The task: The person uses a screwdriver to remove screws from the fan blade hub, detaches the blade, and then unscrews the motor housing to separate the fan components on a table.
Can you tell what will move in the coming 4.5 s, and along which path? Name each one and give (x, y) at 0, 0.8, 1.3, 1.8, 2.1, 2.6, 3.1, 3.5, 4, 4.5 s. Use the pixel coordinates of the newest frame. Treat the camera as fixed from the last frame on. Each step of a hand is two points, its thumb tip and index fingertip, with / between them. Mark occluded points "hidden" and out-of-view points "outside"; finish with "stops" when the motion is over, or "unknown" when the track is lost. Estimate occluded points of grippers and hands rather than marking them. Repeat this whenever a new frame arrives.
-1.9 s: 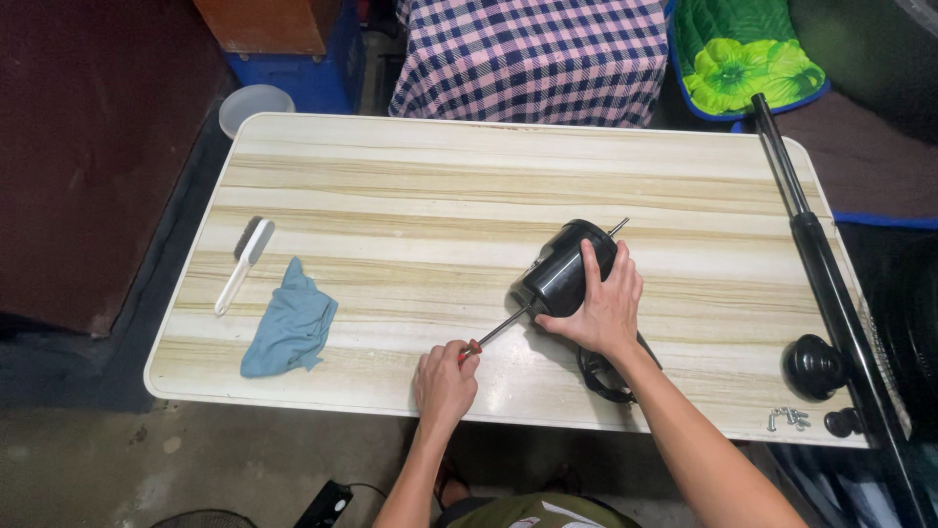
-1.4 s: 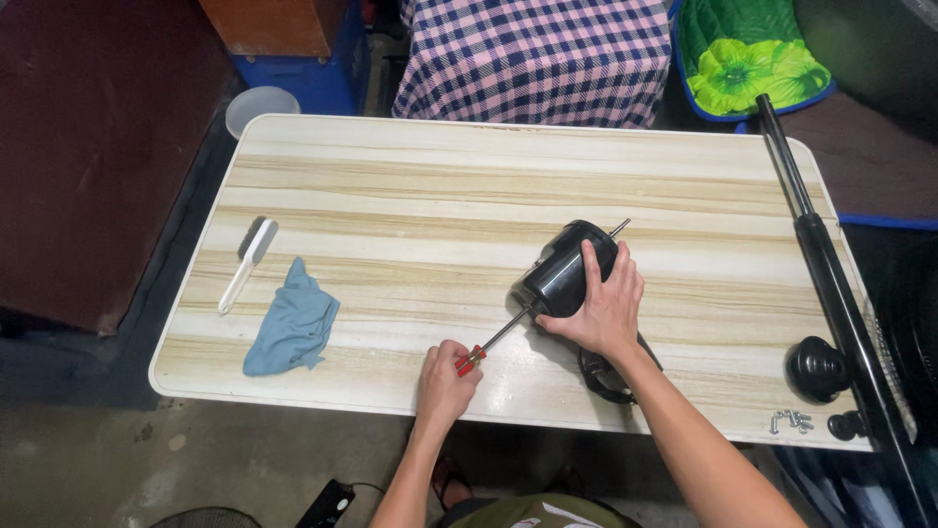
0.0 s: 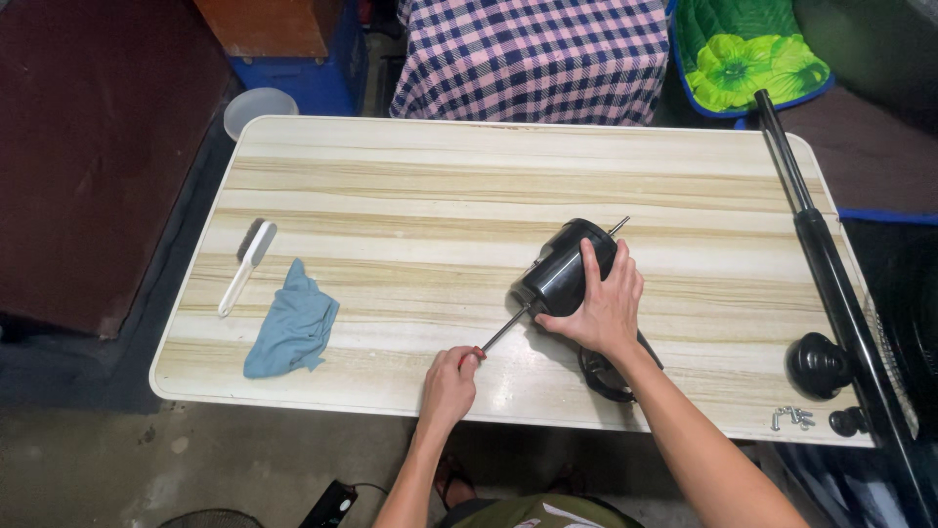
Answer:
red-handled screwdriver: (485, 348) (487, 350) (455, 331) (450, 337) stops
black plastic motor housing cover: (564, 270) (562, 270) (561, 274) (569, 279) (567, 279) (542, 295) (503, 299) (491, 297) (487, 287) (726, 304)
fan motor assembly with shaft, neck and cord: (596, 242) (595, 242) (595, 244) (603, 267) (602, 266) (591, 267) (588, 271) stops
left hand: (473, 354)/(475, 351) (483, 368)/(477, 359) (463, 350)/(442, 329) (570, 332)/(522, 264) (562, 331)/(518, 264) (535, 348)/(494, 280) (497, 354)/(452, 285) (483, 354)/(436, 269) (433, 302)/(459, 296) (559, 270)/(564, 266)
right hand: (540, 320)/(587, 236) (540, 322)/(584, 237) (543, 336)/(597, 239) (581, 321)/(622, 257) (582, 318)/(623, 257) (580, 318)/(624, 266) (580, 315)/(643, 257) (530, 297)/(536, 300) (476, 330)/(526, 254) (673, 334)/(814, 329)

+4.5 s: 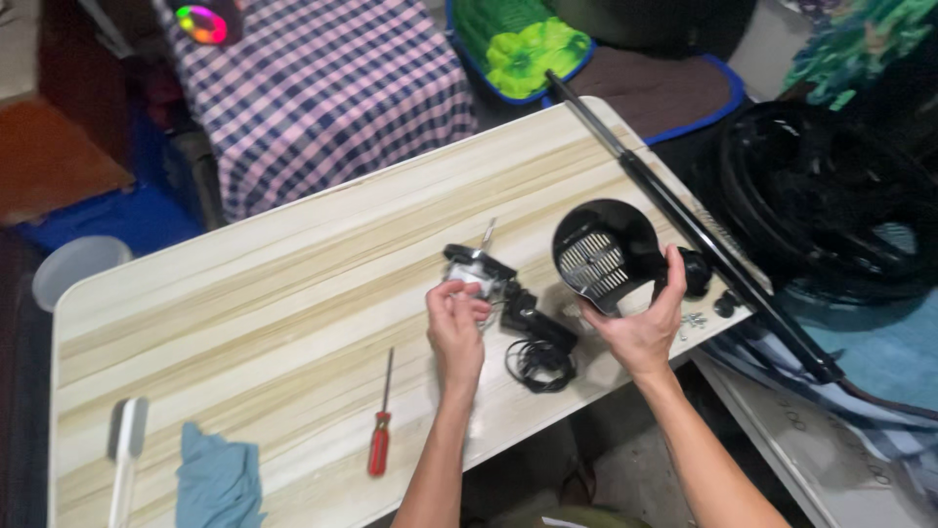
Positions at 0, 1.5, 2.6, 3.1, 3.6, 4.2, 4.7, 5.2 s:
red-handled screwdriver: (384, 414) (384, 414) (384, 414) (384, 414) (412, 406) (390, 344) (406, 320) (420, 319)
black plastic motor housing cover: (607, 258) (642, 268) (659, 225) (689, 206) stops
fan motor assembly with shaft, neck and cord: (478, 282) (478, 282) (478, 282) (478, 282) (505, 281) (480, 275) (479, 291) (488, 292)
left hand: (463, 293)/(466, 285) (657, 266)/(649, 260) (647, 218)/(620, 215) (621, 236)/(605, 236) (423, 404)/(395, 402) (391, 346)/(386, 349) (412, 340)/(393, 328) (411, 320)/(381, 320)
right hand: (581, 301)/(675, 249) (637, 321)/(696, 279) (682, 311)/(715, 276) (650, 310)/(662, 282) (526, 296)/(526, 293) (511, 301)/(516, 272) (518, 308)/(509, 270) (509, 304)/(505, 255)

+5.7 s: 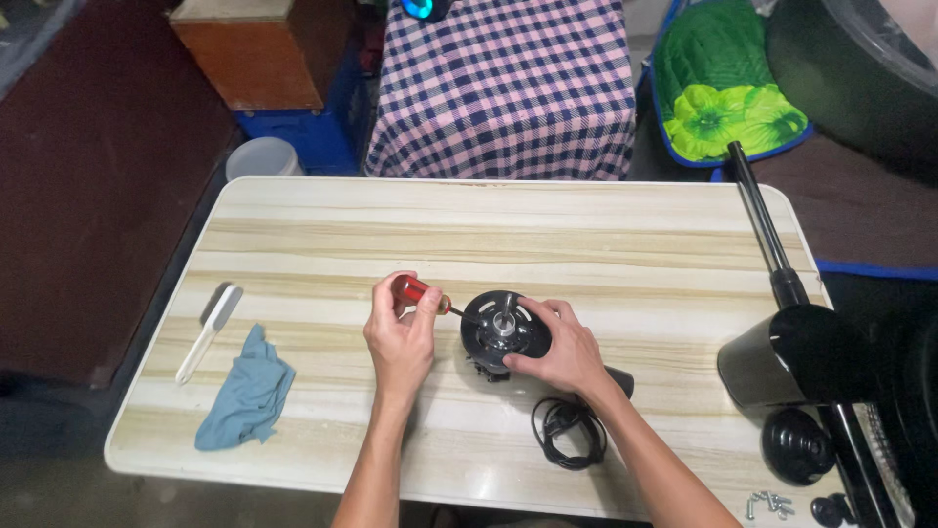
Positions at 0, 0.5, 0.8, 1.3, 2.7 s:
red-handled screwdriver: (444, 305) (416, 275) (413, 261) (438, 256) (471, 281)
fan motor assembly with shaft, neck and cord: (506, 334) (473, 326) (467, 320) (471, 318) (501, 338)
left hand: (433, 291)/(412, 274) (437, 268)/(425, 248) (447, 264)/(443, 238) (466, 272)/(487, 232) (491, 265)/(466, 233)
right hand: (509, 367)/(522, 304) (484, 353)/(496, 313) (472, 348)/(491, 311) (463, 366)/(492, 311) (483, 382)/(496, 319)

